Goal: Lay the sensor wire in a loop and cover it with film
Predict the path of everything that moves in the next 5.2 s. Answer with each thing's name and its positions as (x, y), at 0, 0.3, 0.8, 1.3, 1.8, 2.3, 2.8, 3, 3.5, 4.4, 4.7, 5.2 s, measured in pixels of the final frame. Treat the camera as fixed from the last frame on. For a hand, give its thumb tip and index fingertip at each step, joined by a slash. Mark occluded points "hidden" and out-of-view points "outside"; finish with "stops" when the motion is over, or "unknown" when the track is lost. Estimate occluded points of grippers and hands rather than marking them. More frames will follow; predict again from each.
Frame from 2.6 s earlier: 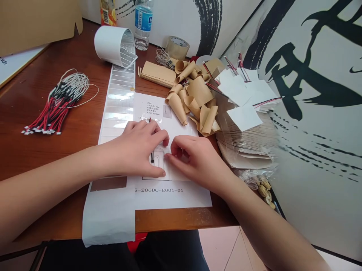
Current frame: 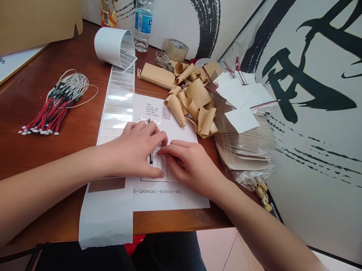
right hand: (168, 156)/(158, 158) (166, 155)/(159, 159) (163, 161)/(159, 160) (164, 163)/(159, 159) stops

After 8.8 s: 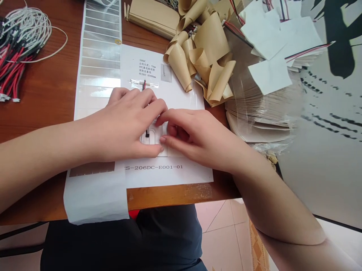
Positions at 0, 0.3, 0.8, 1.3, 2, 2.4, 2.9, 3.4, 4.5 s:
white sensor wire with red-black lead: (150, 132) (150, 131) (151, 132) (151, 133) (154, 127) (156, 125) (149, 128) (149, 131) (143, 131)
left hand: (160, 143)/(154, 125) (160, 143)/(154, 126) (159, 142)/(153, 126) (160, 143)/(154, 124) (163, 138)/(155, 122) (164, 137)/(158, 119) (163, 143)/(158, 120) (160, 146)/(158, 119) (140, 118)/(140, 119)
right hand: (165, 138)/(161, 133) (165, 137)/(161, 134) (165, 138)/(160, 133) (167, 137)/(160, 133) (168, 126)/(170, 128) (171, 110)/(181, 114) (190, 81)/(199, 87) (230, 44)/(231, 64) (157, 125)/(155, 126)

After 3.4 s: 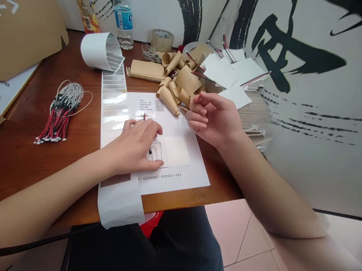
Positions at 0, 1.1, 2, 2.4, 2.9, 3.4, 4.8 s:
white sensor wire with red-black lead: (153, 149) (149, 150) (157, 156) (157, 155) (155, 154) (155, 155) (153, 153)
left hand: (162, 160)/(158, 139) (146, 141)/(146, 141) (151, 147)/(147, 151) (152, 148)/(148, 150) (154, 149)/(147, 152) (153, 150)/(146, 153) (153, 145)/(154, 142)
right hand: (192, 94)/(198, 103) (158, 145)/(156, 146) (166, 134)/(161, 135) (166, 134)/(161, 134) (156, 153)/(161, 157) (155, 156)/(160, 160) (152, 149)/(162, 156)

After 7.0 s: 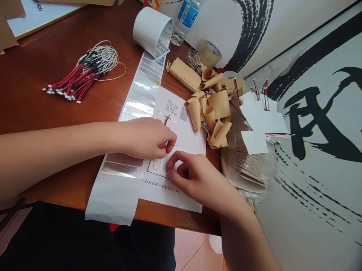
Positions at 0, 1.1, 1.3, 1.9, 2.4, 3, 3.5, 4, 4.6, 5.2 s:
left hand: (161, 152)/(162, 154) (164, 150)/(162, 152) (166, 147)/(164, 149) (166, 149)/(164, 148) (167, 152)/(165, 150) (164, 158)/(164, 152) (164, 158)/(164, 153) (168, 163)/(164, 152) stops
right hand: (169, 174)/(170, 174) (169, 170)/(173, 174) (172, 169)/(174, 174) (174, 172)/(173, 177) (173, 173)/(172, 177) (174, 173)/(172, 180) (176, 173)/(170, 179) (188, 156)/(182, 159) (180, 154)/(178, 155) (176, 153)/(176, 156)

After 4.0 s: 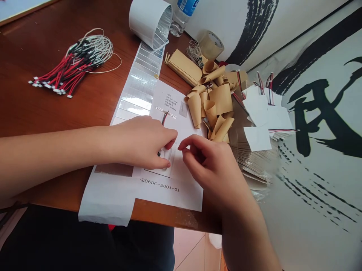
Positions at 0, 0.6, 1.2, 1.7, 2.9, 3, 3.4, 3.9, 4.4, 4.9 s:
right hand: (187, 153)/(181, 157) (179, 151)/(177, 152) (175, 150)/(175, 154) (171, 148)/(175, 155) (168, 153)/(172, 154) (168, 153)/(173, 154) (169, 153)/(175, 157) stops

